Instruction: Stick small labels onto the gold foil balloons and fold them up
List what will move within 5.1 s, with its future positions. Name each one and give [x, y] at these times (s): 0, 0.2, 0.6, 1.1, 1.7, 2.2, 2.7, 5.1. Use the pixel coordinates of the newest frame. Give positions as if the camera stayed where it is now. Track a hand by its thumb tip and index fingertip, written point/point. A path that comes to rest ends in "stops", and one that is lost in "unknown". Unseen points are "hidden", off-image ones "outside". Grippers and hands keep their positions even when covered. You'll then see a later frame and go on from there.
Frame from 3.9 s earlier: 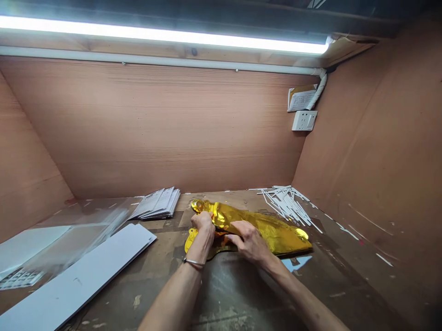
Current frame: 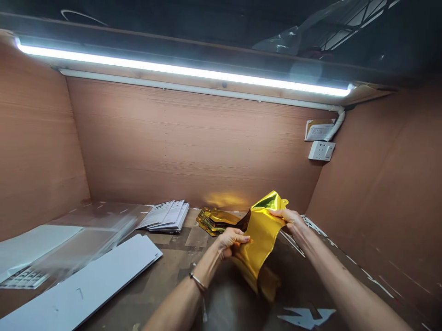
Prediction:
stack of gold foil balloons: [261, 239] [247, 238] [223, 294] [213, 302] [223, 295] [219, 300] [222, 297] [230, 286]
left hand: [249, 236]/[245, 236] [238, 234]/[234, 228] [231, 269]/[230, 254] [215, 314]/[217, 283] unknown

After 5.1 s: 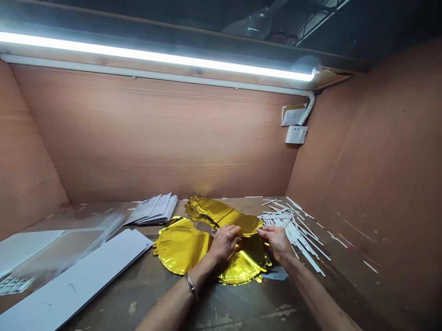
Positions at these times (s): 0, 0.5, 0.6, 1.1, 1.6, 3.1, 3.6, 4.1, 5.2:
stack of gold foil balloons: [211, 253] [215, 269] stops
gold foil balloon: hidden [213, 213] [195, 196] [156, 206] [156, 224] [160, 232] [62, 164] [44, 164] [181, 229]
gold foil balloon: hidden hidden hidden hidden [215, 240] hidden [219, 226] [222, 236] [213, 246]
left hand: [239, 238]/[242, 234] [211, 194]/[213, 196] [193, 176]/[195, 178] [158, 156]/[164, 160] [172, 180]/[180, 183] [166, 207]/[172, 215] outside/[12, 128] outside unknown
right hand: [254, 228]/[259, 235] [259, 230]/[265, 237] [259, 228]/[263, 235] [224, 272]/[218, 247] [220, 242]/[216, 231] unknown

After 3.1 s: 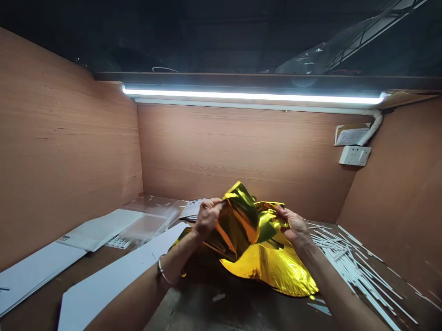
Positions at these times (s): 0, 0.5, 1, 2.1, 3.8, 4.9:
gold foil balloon: [224, 225] [181, 167] [187, 167] [254, 224] [237, 311] outside
gold foil balloon: hidden [261, 237] [266, 246] [257, 252] stops
left hand: [230, 207]/[233, 214] [168, 135]/[167, 144] [177, 128]/[175, 143] unknown

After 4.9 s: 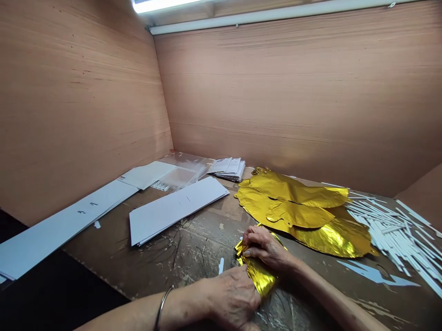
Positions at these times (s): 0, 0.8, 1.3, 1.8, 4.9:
gold foil balloon: [259, 267] [258, 261] [263, 253] [263, 245] hidden
left hand: outside/[253, 306] outside/[272, 277] [264, 319]/[266, 259] [251, 249]/[251, 245] [267, 307]/[263, 253]
right hand: [244, 255]/[248, 251] [257, 233]/[253, 227] [269, 293]/[254, 280] [282, 262]/[281, 270] [273, 254]/[272, 261]

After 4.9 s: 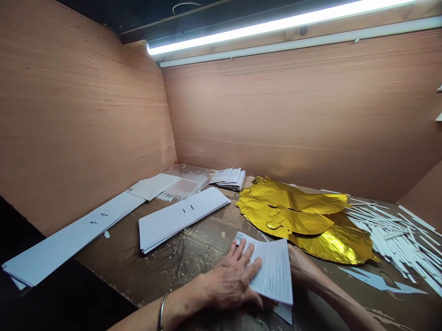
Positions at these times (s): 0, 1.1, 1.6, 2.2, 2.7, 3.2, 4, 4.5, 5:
printed white packaging card: [268, 268] [244, 247] [252, 232] [259, 219] [276, 214] [289, 209] [272, 275] [265, 248] [264, 251]
clear plastic bag: hidden hidden [187, 186] [228, 221] [249, 245] [254, 261] [263, 277] [265, 258] [264, 257]
left hand: [266, 308]/[262, 258] [240, 230]/[238, 229] [185, 188]/[185, 192] [236, 241]/[237, 231] [238, 216]/[237, 220] [251, 235]/[251, 243] [235, 227]/[241, 242] [254, 234]/[259, 228] [254, 249]/[262, 248]

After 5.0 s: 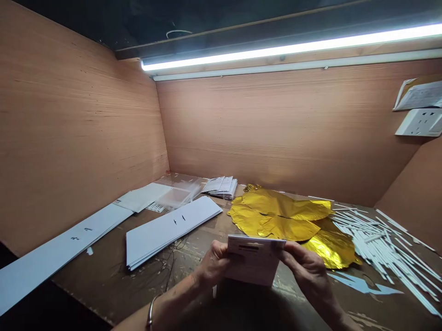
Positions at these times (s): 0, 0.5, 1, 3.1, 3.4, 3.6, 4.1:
printed white packaging card: [253, 260] [253, 256] [254, 250] [252, 236] [247, 235] [247, 235] [242, 247]
clear plastic bag: [253, 267] [253, 262] [254, 254] [254, 245] [251, 244] [250, 244] [245, 256]
left hand: [243, 259]/[251, 257] [239, 242]/[246, 241] [244, 255]/[250, 252] [252, 254]/[254, 254] [253, 255]/[251, 257] [249, 255]/[248, 257] [256, 280]/[253, 280]
right hand: [276, 254]/[271, 250] [271, 259]/[262, 254] [266, 264]/[261, 267] unknown

